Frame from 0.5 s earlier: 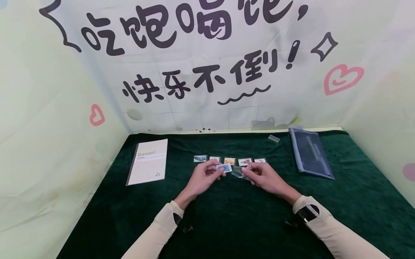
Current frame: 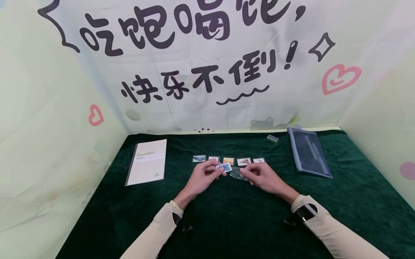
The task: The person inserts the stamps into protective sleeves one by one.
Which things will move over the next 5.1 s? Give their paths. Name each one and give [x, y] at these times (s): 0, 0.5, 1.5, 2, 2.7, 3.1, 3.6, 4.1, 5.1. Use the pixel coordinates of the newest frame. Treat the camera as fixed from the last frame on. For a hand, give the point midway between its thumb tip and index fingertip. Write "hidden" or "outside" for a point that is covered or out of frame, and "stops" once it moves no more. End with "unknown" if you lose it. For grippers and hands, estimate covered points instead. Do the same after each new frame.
blue postage stamp: [224, 168] [223, 168] [224, 168] [225, 168] [228, 175] [231, 178] [229, 175] [231, 174] [234, 172]
left hand: [224, 168] [224, 169] [224, 168] [224, 169] [228, 175] [231, 180] [229, 175] stops

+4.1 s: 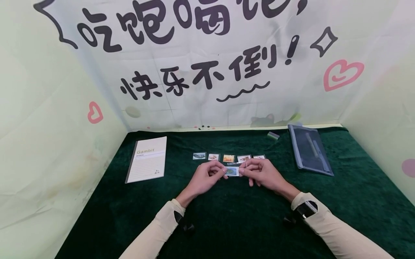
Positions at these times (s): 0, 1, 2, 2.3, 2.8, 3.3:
blue postage stamp: [231, 171] [234, 170] [235, 170] [234, 171] [232, 171] [209, 158]
clear plastic stamp sleeve: [234, 170] [235, 169] [236, 169] [235, 170] [232, 170] [209, 157]
left hand: [227, 170] [229, 173] [229, 173] [230, 173] [228, 173] [205, 160]
right hand: [242, 169] [242, 169] [242, 169] [241, 170] [237, 167] [215, 155]

